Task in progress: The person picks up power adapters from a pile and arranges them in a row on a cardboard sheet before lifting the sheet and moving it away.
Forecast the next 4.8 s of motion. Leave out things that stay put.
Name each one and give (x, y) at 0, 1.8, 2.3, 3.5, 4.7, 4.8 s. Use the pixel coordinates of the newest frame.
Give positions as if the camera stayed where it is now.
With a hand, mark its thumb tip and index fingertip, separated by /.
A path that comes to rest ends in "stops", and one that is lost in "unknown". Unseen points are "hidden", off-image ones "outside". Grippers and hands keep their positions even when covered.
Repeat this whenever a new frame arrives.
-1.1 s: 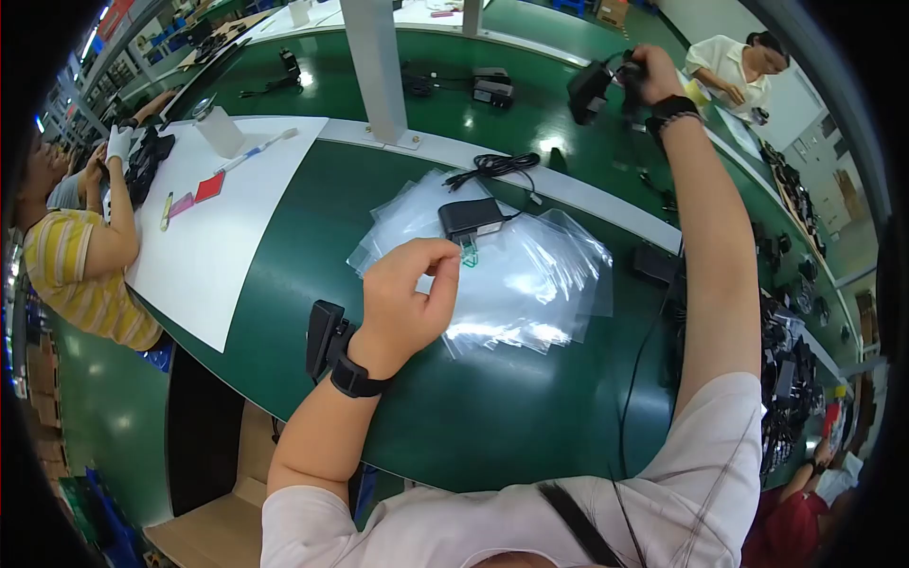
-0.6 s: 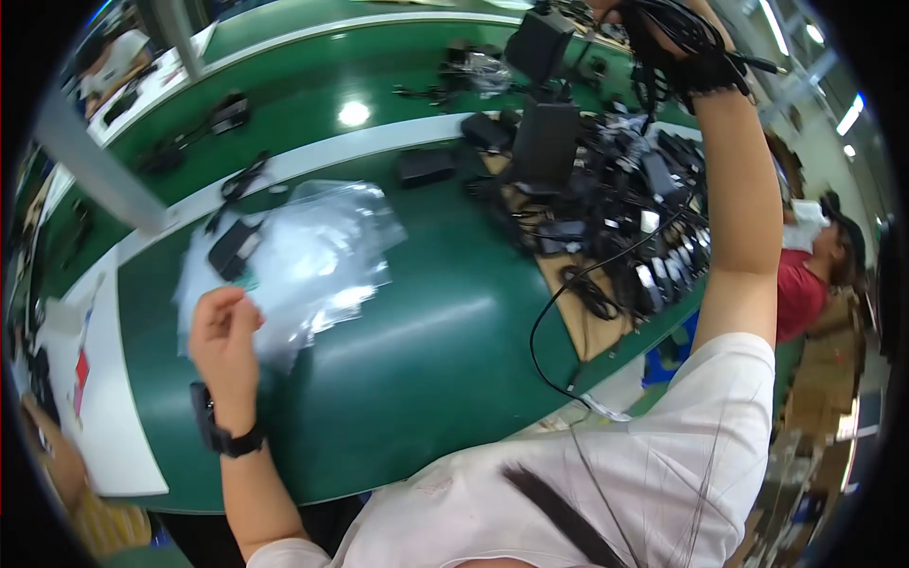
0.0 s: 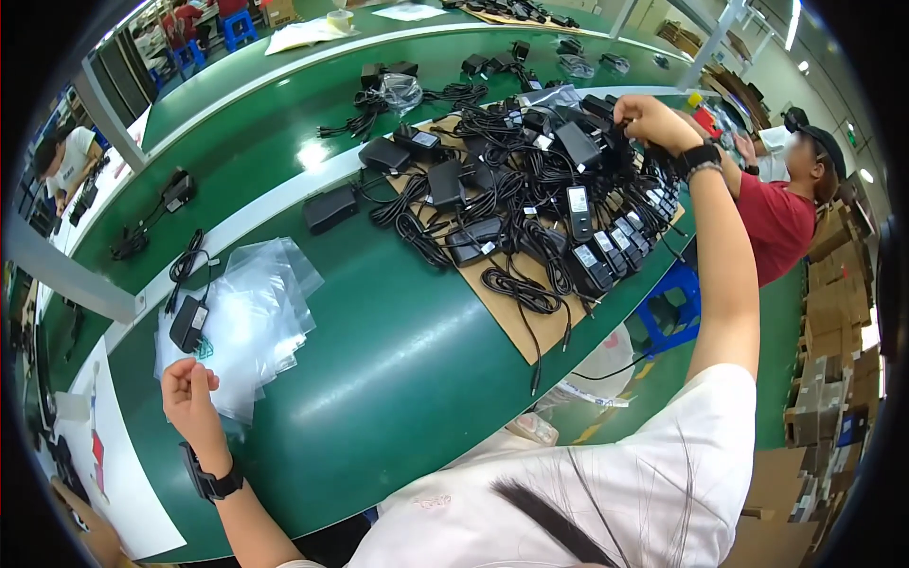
right hand: (631, 131)/(623, 122) (622, 150)/(617, 125) (546, 326)/(557, 285) (583, 320)/(602, 287) (726, 214)/(715, 202) (735, 186)/(727, 174)

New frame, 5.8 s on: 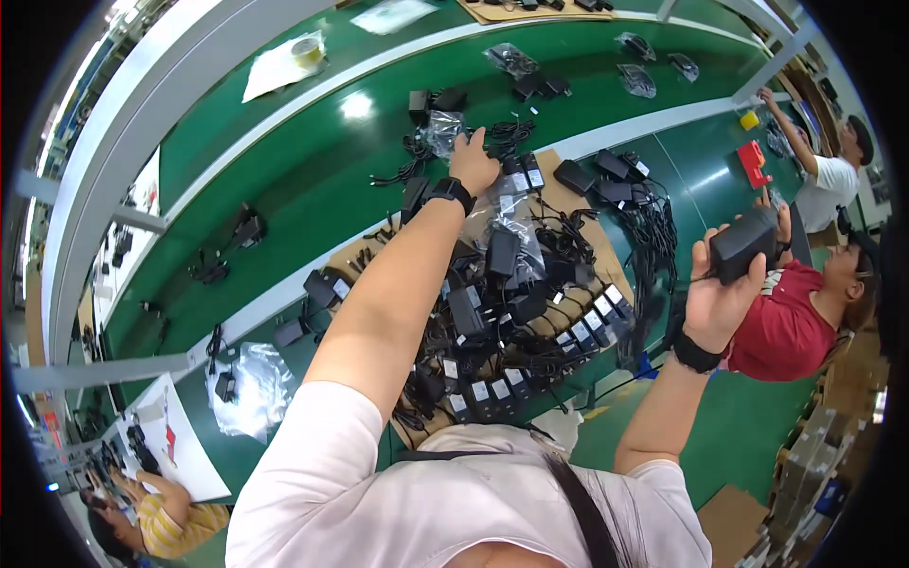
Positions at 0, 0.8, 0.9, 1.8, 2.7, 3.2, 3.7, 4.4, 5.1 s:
black power adapter: (743, 244) (590, 292) (591, 287) (551, 156) (541, 162) (524, 171) stops
black power adapter: (493, 180) (499, 185) (501, 183) (491, 187) (477, 184) (447, 210) stops
black power adapter: hidden hidden hidden hidden hidden (452, 262) (420, 298) (305, 333) (433, 329)
black power adapter: hidden hidden hidden hidden hidden hidden (565, 244) (605, 259) (463, 354)
left hand: (493, 160)/(481, 127) (496, 194)/(473, 172) (505, 193)/(479, 166) (500, 202)/(483, 199) (499, 198)/(483, 213) (456, 272)/(442, 252) (444, 308)/(413, 248) (280, 340)/(316, 295) (467, 376)/(426, 347)
right hand: (762, 264)/(743, 222) (591, 287)/(591, 282) (593, 296)/(598, 285) (551, 163)/(566, 144) (540, 177)/(557, 141) (515, 222)/(525, 194) (574, 260)/(552, 232) (583, 259)/(601, 198) (446, 350)/(457, 301)

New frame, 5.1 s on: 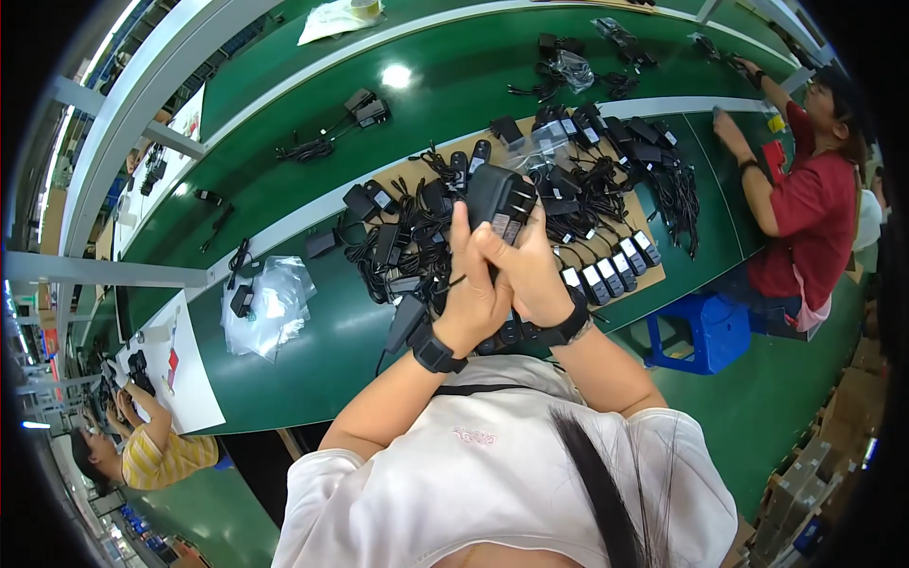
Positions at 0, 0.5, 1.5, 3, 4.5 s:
black power adapter: (486, 196) (615, 188) (505, 122) (519, 137) (519, 137)
black power adapter: (514, 209) (646, 186) (518, 123) (537, 137) (537, 137)
black power adapter: (479, 156) (479, 156) hidden (464, 142) (374, 154)
black power adapter: hidden hidden hidden (558, 183) (460, 129)
left hand: (506, 263)/(475, 218) (493, 252)/(502, 242) (509, 147)/(488, 115) (473, 149)/(456, 140) (363, 148)/(388, 153)
right hand: (495, 218)/(505, 188) (646, 220)/(607, 160) (507, 139)/(526, 113) (551, 198)/(569, 171) (454, 136)/(461, 112)

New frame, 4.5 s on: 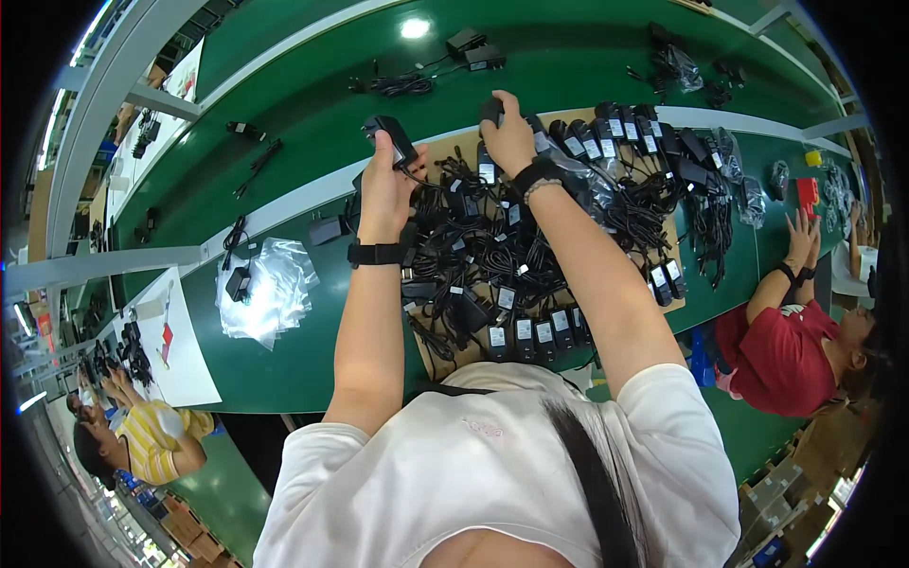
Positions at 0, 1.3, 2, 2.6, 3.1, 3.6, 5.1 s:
black power adapter: (392, 142) (424, 160) (467, 135) (471, 158) (474, 175) stops
black power adapter: (494, 114) hidden hidden hidden (492, 165) stops
black power adapter: hidden hidden hidden hidden (579, 204) (575, 194) (436, 166)
black power adapter: hidden hidden hidden hidden hidden (527, 270) (412, 181)
left hand: (378, 133)/(408, 138) (438, 170)/(436, 163) (457, 205)/(443, 176) (458, 169)/(441, 151) (432, 191)/(418, 177) (529, 270)/(526, 246) (427, 177)/(408, 168)
right hand: (487, 121)/(498, 93) (461, 163)/(464, 149) (458, 123)/(476, 107) (467, 177)/(469, 153) (641, 207)/(647, 191) (569, 205)/(599, 180) (443, 172)/(433, 147)

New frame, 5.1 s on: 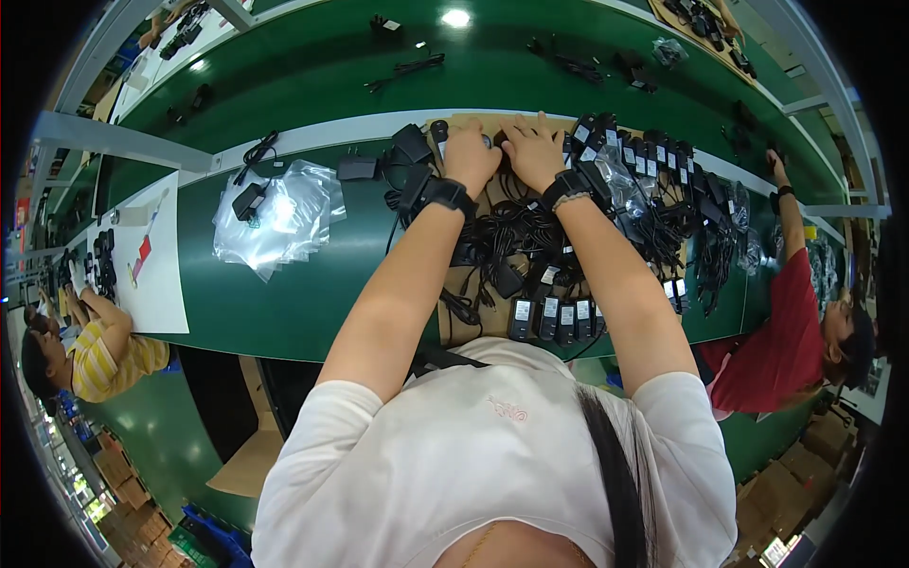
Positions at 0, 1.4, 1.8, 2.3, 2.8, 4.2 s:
black power adapter: (440, 138) (462, 143) (472, 144) stops
black power adapter: (412, 143) (412, 143) (412, 143) (412, 145) (428, 129) (444, 144)
left hand: (495, 144)/(479, 131) (458, 147)/(450, 129) (482, 153)/(462, 125) (415, 165)/(406, 157) (434, 138)/(409, 119) (394, 211)/(425, 184)
right hand: (507, 145)/(503, 121) (494, 170)/(497, 138) (493, 168)/(501, 138) (537, 197)/(543, 174) (564, 217)/(567, 193) (499, 275)/(502, 231)

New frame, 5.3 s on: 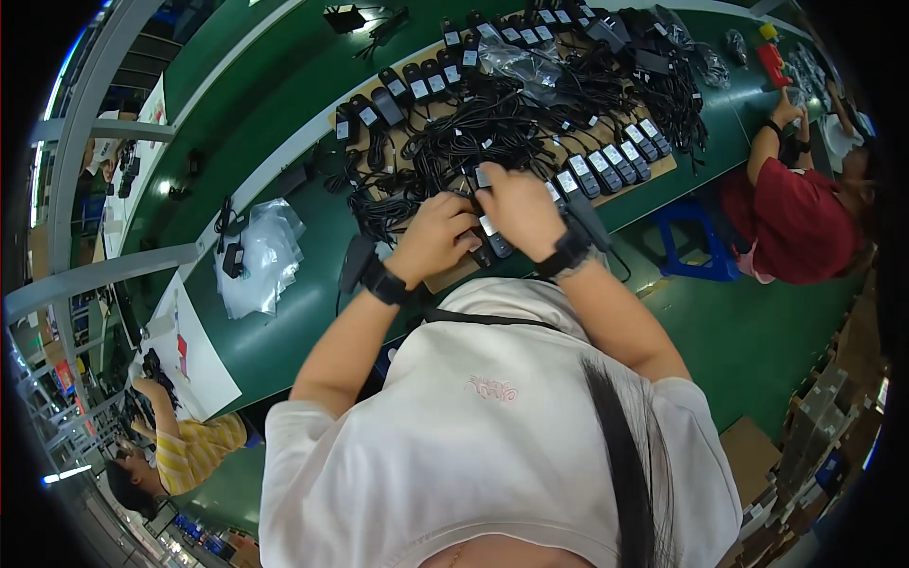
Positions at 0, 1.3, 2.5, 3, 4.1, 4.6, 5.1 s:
black power adapter: (476, 244) (462, 250) (454, 245) (454, 245) (454, 245) (454, 245) hidden
black power adapter: hidden hidden (606, 16) (577, 9) (498, 34) (503, 12) (365, 164)
black power adapter: (450, 34) (450, 34) (450, 34) (439, 24) (468, 41) (453, 40) (453, 40)
left hand: (477, 247)/(479, 232) (453, 243)/(452, 246) (378, 121)/(369, 116) (463, 30)/(441, 16) (486, 45)/(447, 33) (443, 14)/(419, 21) (396, 210)/(347, 153)
right hand: (487, 193)/(491, 169) (470, 158)/(476, 154) (593, 13)/outside (563, 14)/outside (480, 32)/(480, 27) outside (358, 204)/(342, 107)

